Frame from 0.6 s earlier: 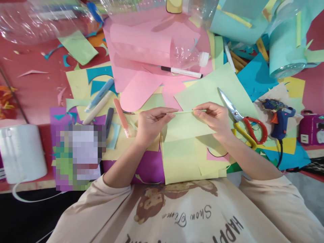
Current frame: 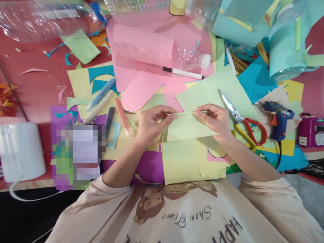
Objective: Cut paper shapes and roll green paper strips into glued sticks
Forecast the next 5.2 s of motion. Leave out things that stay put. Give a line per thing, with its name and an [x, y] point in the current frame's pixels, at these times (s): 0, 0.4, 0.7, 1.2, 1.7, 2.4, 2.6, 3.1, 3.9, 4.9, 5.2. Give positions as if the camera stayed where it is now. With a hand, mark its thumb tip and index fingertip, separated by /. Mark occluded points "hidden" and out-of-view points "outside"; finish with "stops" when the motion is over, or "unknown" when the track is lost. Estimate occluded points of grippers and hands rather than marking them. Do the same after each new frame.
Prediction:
light green paper sheet / rolled stick: [186, 126] [186, 125] [185, 125] [185, 132] [186, 134] [187, 133] [186, 133] [186, 131] [186, 131] [186, 127] [186, 126]
left hand: [178, 115]/[177, 113] [176, 114]/[177, 112] [176, 116]/[176, 113] [181, 118]/[182, 116] [181, 121]/[185, 120] [183, 120]/[186, 118] [183, 120]/[185, 118] [181, 119]/[185, 118] [182, 119]/[184, 117] stops
right hand: [194, 114]/[195, 113] [194, 114]/[195, 113] [192, 116]/[193, 115] [190, 119]/[189, 118] [188, 123]/[188, 115] [188, 120]/[188, 118] stops

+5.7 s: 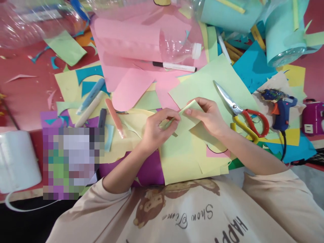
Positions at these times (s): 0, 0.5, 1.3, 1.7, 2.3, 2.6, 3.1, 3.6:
light green paper sheet / rolled stick: [184, 119] [192, 115] [190, 116] [191, 117] [189, 114] [189, 115] [188, 117] [184, 116]
left hand: [177, 120]/[179, 122] [181, 122]/[186, 124] [190, 141]/[180, 99] [190, 141]/[179, 100] [186, 134]/[180, 99] [184, 132]/[182, 102] [181, 123]/[185, 103] [180, 116]/[178, 118]
right hand: [185, 112]/[187, 110] [184, 113]/[186, 115] [182, 115]/[178, 114] [182, 115]/[178, 115] [182, 112]/[182, 119] [179, 120]/[180, 119] [179, 121]/[179, 123] [178, 125]/[184, 126]

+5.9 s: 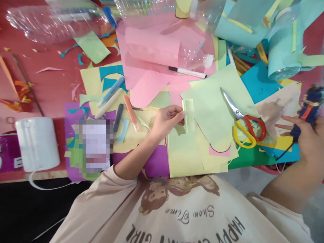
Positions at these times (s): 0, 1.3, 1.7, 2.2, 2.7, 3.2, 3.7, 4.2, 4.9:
light green paper sheet / rolled stick: [188, 115] [189, 117] [189, 118] [188, 116] [186, 115] [183, 113] [183, 112] [185, 115] [189, 120]
blue hot glue gun: [310, 108] [229, 112] [229, 111] [225, 116] [221, 124] [218, 131] [218, 133] [222, 129] [231, 118]
left hand: [187, 112]/[184, 116] [191, 117]/[184, 119] [191, 116]/[183, 119] [191, 115]/[183, 118] [189, 112]/[180, 116] [185, 109]/[179, 113] [185, 108]/[178, 112] [189, 111]/[181, 114] [193, 119]/[184, 121]
right hand: [292, 121]/[290, 120] [217, 120]/[219, 124] [217, 119]/[220, 125] [215, 123]/[222, 131] [213, 131]/[218, 135] [211, 137]/[214, 140] [213, 139]/[214, 142] [214, 135]/[215, 137] [218, 125]/[221, 127]

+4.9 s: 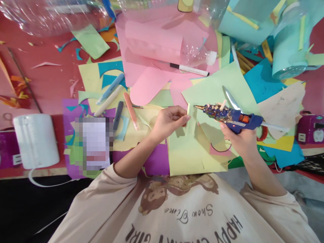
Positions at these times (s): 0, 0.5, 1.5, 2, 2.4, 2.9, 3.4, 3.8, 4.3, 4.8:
light green paper sheet / rolled stick: [191, 119] [191, 119] [187, 113] [185, 109] [188, 108] [190, 110] [189, 111] [191, 111] [191, 111] [193, 110]
blue hot glue gun: [234, 118] [236, 112] [261, 106] [275, 103] stops
left hand: [195, 118]/[186, 120] [194, 118]/[185, 120] [188, 110]/[182, 114] [186, 107]/[180, 110] [188, 110]/[183, 111] [189, 112]/[182, 113] [188, 112]/[183, 113] [192, 117]/[191, 112] [193, 117]/[192, 115] [189, 115]/[190, 110]

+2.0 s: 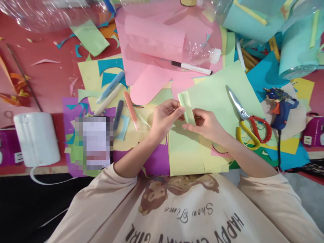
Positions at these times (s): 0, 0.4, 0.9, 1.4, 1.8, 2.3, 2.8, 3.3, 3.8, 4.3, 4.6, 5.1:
light green paper sheet / rolled stick: [186, 109] [190, 108] [192, 110] [191, 111] [193, 111] [193, 111] [195, 110] [196, 110] [198, 109] [195, 111] [193, 113] [192, 112]
left hand: [188, 107]/[181, 111] [190, 110]/[184, 111] [191, 113]/[184, 113] [190, 113]/[185, 113] [194, 117]/[193, 113] [195, 118]/[194, 115] [191, 116]/[192, 110] [190, 113]/[187, 111] [187, 111]/[180, 109] [192, 117]/[189, 107] [193, 116]/[193, 113] [192, 116]/[193, 114]
right hand: [182, 126]/[188, 123] [196, 115]/[199, 114] [196, 115]/[198, 114] [195, 116]/[196, 114] [197, 116]/[199, 114] [197, 116]/[199, 114] [198, 113]/[200, 111] [199, 112]/[201, 113] [201, 109]/[204, 111] [198, 113]/[199, 113] [197, 115]/[197, 112] [197, 114]/[196, 113]

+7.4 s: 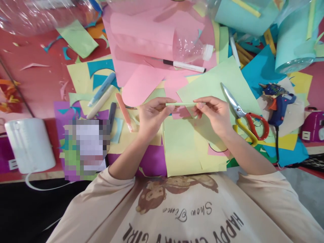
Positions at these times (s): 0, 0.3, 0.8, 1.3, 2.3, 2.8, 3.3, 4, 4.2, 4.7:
light green paper sheet / rolled stick: [184, 104] [183, 102] [169, 89] [168, 94] [168, 102] [157, 99] [166, 100] [171, 91] stops
light green paper square: [180, 137] [180, 137] [180, 137] [180, 137] [190, 121] [192, 122] [190, 123] [188, 122] [186, 124] [185, 125]
left hand: [175, 105]/[173, 102] [170, 100]/[170, 99] [155, 93]/[154, 91] [161, 94]/[156, 95] [170, 108]/[172, 97] [158, 98]/[158, 81] [168, 110]/[178, 107] [176, 108]/[182, 104] [179, 111]/[183, 108] [178, 112]/[185, 110]
right hand: [196, 104]/[195, 104] [198, 103]/[199, 107] [197, 105]/[199, 103] [187, 120]/[187, 119] [202, 105]/[201, 105] [202, 104]/[202, 105] [199, 106]/[198, 107] [198, 105]/[199, 106] [193, 110]/[193, 106] [192, 109]/[188, 112]

